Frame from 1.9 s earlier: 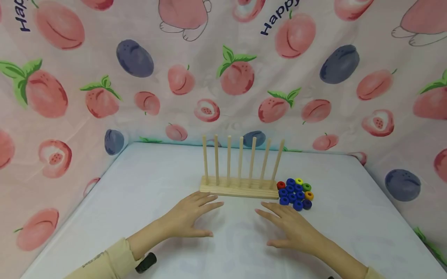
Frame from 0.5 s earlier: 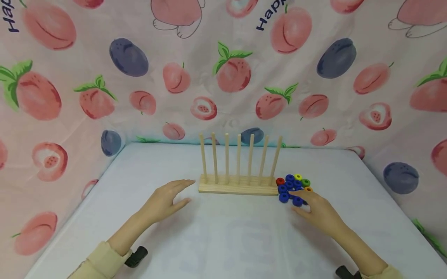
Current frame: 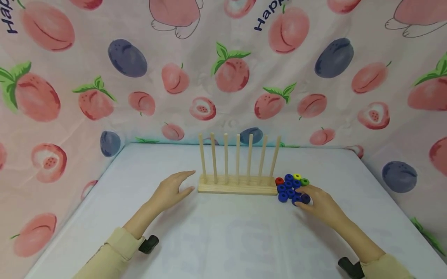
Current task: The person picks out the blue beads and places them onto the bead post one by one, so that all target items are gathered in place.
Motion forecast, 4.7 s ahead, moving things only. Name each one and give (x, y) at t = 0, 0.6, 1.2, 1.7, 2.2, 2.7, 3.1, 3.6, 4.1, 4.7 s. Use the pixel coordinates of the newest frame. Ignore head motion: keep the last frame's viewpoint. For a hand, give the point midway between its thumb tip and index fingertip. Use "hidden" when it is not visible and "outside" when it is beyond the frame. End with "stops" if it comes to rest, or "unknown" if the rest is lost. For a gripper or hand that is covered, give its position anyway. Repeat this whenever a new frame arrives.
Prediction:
blue ring bead: (296, 201) (296, 201) (296, 201) (296, 201) (296, 201) (297, 200) (296, 199) (291, 198) (281, 196) (267, 193)
left hand: (196, 180) (199, 177) (204, 182) (205, 183) unknown
right hand: (296, 197) (299, 200) (300, 201) (299, 201) (299, 201) (297, 203) (297, 201) (291, 200) (282, 196) (267, 193)

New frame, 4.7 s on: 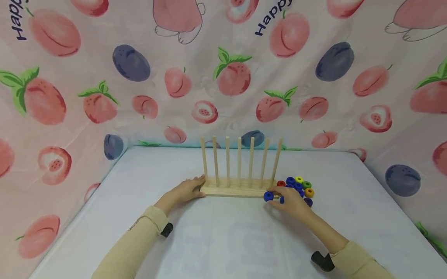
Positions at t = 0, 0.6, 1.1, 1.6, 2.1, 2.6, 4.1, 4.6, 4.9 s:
blue ring bead: (268, 196) (254, 193) (244, 189) (233, 186) (226, 181) (219, 171) (216, 136) stops
right hand: (269, 196) (254, 194) (244, 189) (233, 187) (226, 180) (220, 173) (217, 137) (215, 133) (214, 134)

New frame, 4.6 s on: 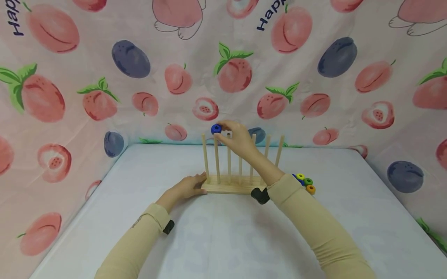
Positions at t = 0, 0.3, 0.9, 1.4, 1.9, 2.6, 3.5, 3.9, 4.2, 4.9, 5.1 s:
blue ring bead: (217, 129) (216, 130) (215, 132) (219, 181) stops
right hand: (216, 130) (215, 131) (215, 131) (215, 131) (216, 131) (219, 128) (236, 135) (248, 142) (258, 149) (269, 166) (271, 169)

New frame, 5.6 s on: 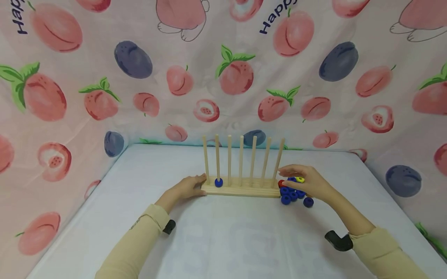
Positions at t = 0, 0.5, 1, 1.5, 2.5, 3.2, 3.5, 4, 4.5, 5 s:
blue ring bead: (286, 200) (286, 200) (286, 200) (286, 200) (286, 200) (284, 199) (282, 198) (276, 198) (270, 196) (264, 195)
right hand: (281, 177) (286, 184) (289, 191) (290, 196) (288, 200) (286, 199) (283, 199) (277, 198) (271, 197) (265, 195)

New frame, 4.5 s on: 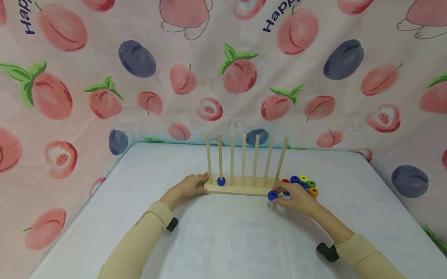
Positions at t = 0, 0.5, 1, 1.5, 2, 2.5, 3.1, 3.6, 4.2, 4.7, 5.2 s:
blue ring bead: (272, 195) (267, 194) (259, 188) (249, 185) (242, 181) (235, 175) (229, 170) (226, 163) (223, 158) (222, 148) (222, 139)
right hand: (274, 196) (268, 195) (260, 187) (250, 185) (243, 181) (236, 176) (230, 171) (227, 164) (223, 158) (224, 149) (223, 140)

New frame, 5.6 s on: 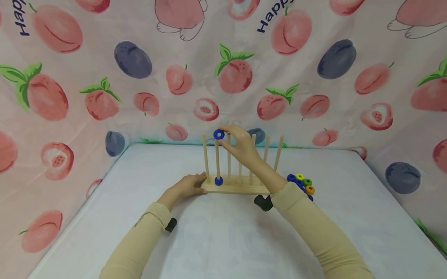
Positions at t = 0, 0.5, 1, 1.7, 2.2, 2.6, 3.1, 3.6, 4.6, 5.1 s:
blue ring bead: (219, 135) (216, 131) (216, 129) (216, 131) (218, 176) stops
right hand: (220, 135) (216, 131) (217, 129) (216, 131) (217, 130) (218, 128) (221, 128) (233, 128) (255, 141) (268, 147)

